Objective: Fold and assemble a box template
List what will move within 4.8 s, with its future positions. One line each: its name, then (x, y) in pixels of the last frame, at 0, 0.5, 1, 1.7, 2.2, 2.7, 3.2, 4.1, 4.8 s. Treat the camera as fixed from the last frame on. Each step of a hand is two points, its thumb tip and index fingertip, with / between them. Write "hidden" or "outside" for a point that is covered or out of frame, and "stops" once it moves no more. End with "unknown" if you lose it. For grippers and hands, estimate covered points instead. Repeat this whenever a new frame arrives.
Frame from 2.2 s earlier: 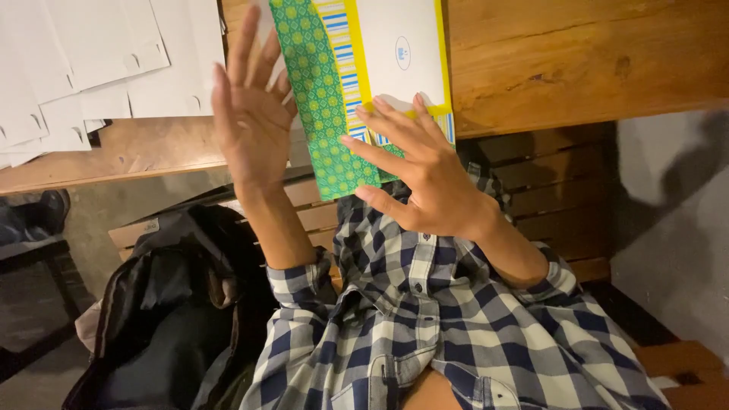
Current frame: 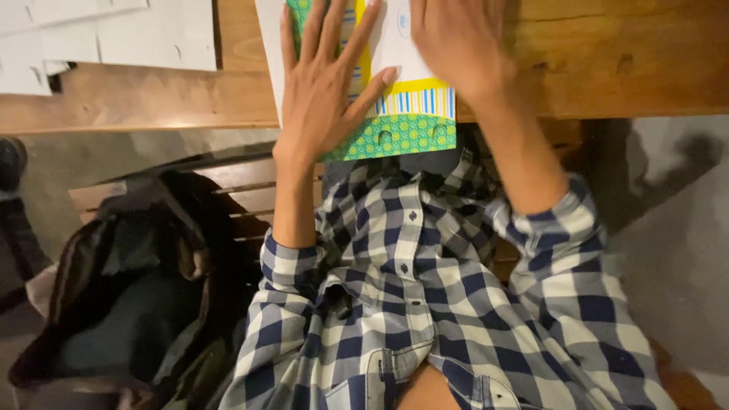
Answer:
green patterned cardboard box template: (364, 63) (376, 89) (376, 87) (364, 21) (366, 40) (368, 47) (365, 40) (368, 31) (369, 44)

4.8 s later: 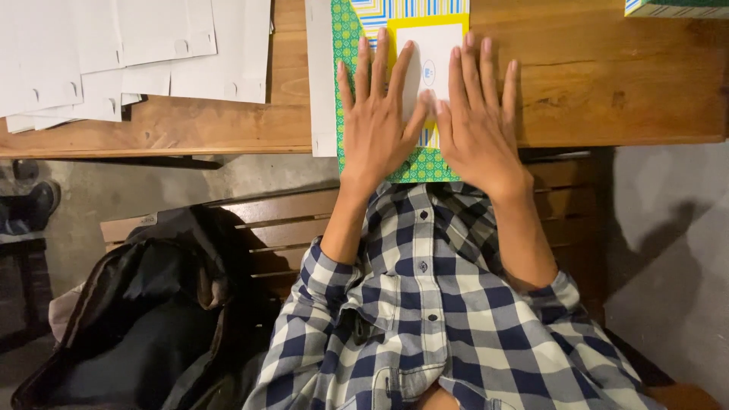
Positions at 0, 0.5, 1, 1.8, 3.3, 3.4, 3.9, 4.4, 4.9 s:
green patterned cardboard box template: (399, 80) (399, 81) (392, 75) (394, 71) (478, 74) (475, 77) (473, 72) (454, 74) (479, 67)
left hand: (430, 94)/(410, 42) (399, 102)/(387, 48) (398, 109)/(319, 46) (378, 71)/(327, 27) (474, 92)/(473, 48) (425, 95)/(402, 55) (371, 113)/(307, 77) (306, 92)/(287, 79) (461, 164)/(449, 84)
right hand: (440, 101)/(454, 46) (441, 95)/(456, 52) (440, 71)/(456, 15) (439, 72)/(455, 22) (555, 81)/(557, 71) (563, 82)/(562, 77) (640, 81)/(624, 82) (504, 129)/(496, 95) (517, 78)/(535, 34)

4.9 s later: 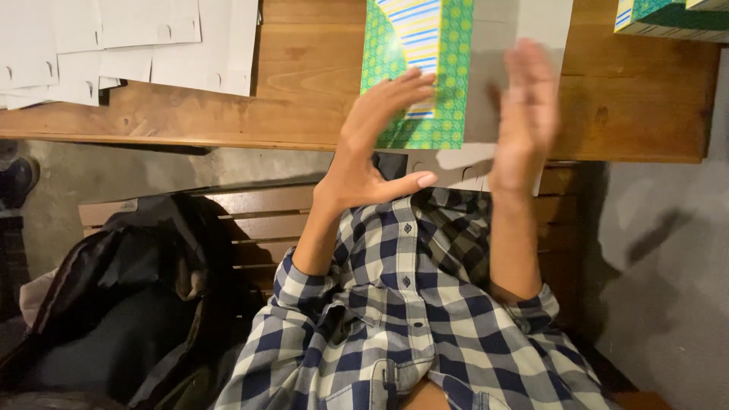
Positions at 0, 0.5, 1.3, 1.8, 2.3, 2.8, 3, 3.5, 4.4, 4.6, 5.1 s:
green patterned cardboard box template: (461, 82) (469, 83) (467, 86) (467, 87) (471, 86) (475, 88) (475, 89) (473, 86) (471, 91) stops
left hand: (440, 177)/(431, 96) (422, 130)/(419, 74) (400, 87)/(388, 43) (409, 85)/(371, 29) (413, 152)/(392, 102) (409, 120)/(392, 70) (411, 107)/(391, 56) (412, 45)/(392, 1) (406, 159)/(380, 106) (393, 121)/(372, 69) (396, 89)/(363, 36)
right hand: (502, 92)/(522, 50) (428, 115)/(445, 65) (410, 97)/(422, 44) (412, 98)/(424, 46) (411, 98)/(429, 45) (413, 94)/(433, 42) (412, 95)/(432, 43) (413, 93)/(429, 41) (415, 109)/(421, 58) stops

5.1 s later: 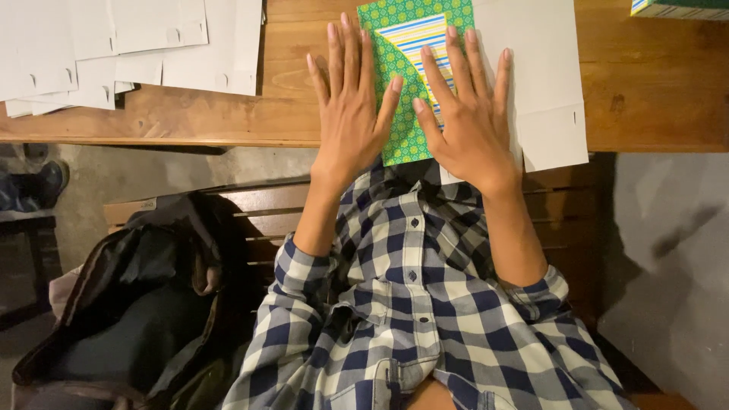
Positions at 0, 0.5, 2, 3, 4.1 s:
green patterned cardboard box template: (473, 80) (472, 80) (477, 87) (473, 87) (412, 82)
left hand: (399, 81)/(364, 28) (412, 130)/(374, 79) (471, 146)/(464, 122) (411, 132)/(410, 129) (460, 176)/(468, 129)
right hand: (415, 99)/(420, 47) (416, 100)/(422, 47) (563, 125)/(580, 86) (561, 124)/(577, 86) (595, 162)/(587, 170)

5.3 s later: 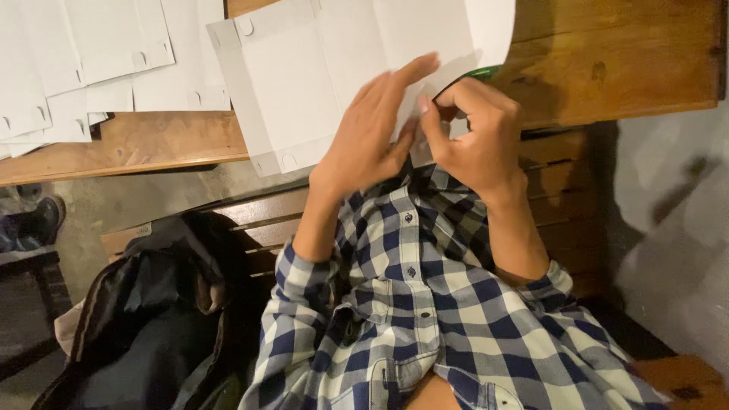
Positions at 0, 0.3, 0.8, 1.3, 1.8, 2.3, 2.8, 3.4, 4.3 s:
green patterned cardboard box template: (364, 74) (361, 68) (354, 76) (353, 78) (352, 82) (349, 83) stops
left hand: (419, 124)/(433, 68) (449, 101)/(466, 89) (442, 86)/(450, 69) (439, 87)/(456, 75) (443, 94)/(463, 77) (439, 98)/(461, 81) (429, 106)/(457, 91) (444, 106)/(461, 94) (464, 141)/(460, 119)
right hand: (429, 95)/(445, 122) (449, 114)/(453, 129) (494, 132)/(486, 134) (488, 86)/(480, 104) (491, 79)/(478, 95) (485, 76)/(474, 96) (485, 90)/(465, 106) (484, 101)/(462, 112) (472, 104)/(481, 105)

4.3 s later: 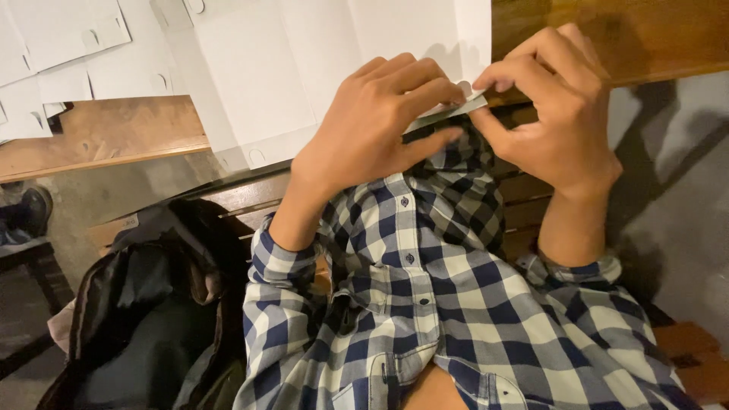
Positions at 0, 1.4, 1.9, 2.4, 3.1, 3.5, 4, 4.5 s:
green patterned cardboard box template: (325, 66) (366, 53) (374, 50) (380, 58) (381, 53) (388, 23) (395, 25) (290, 28)
left hand: (462, 127)/(457, 101) (280, 275)/(331, 293) unknown
right hand: (470, 81)/(482, 82) outside/(567, 0) outside outside outside/(579, 14) (523, 38)/(523, 10) (410, 107)/(406, 80) (324, 154)/(299, 118)

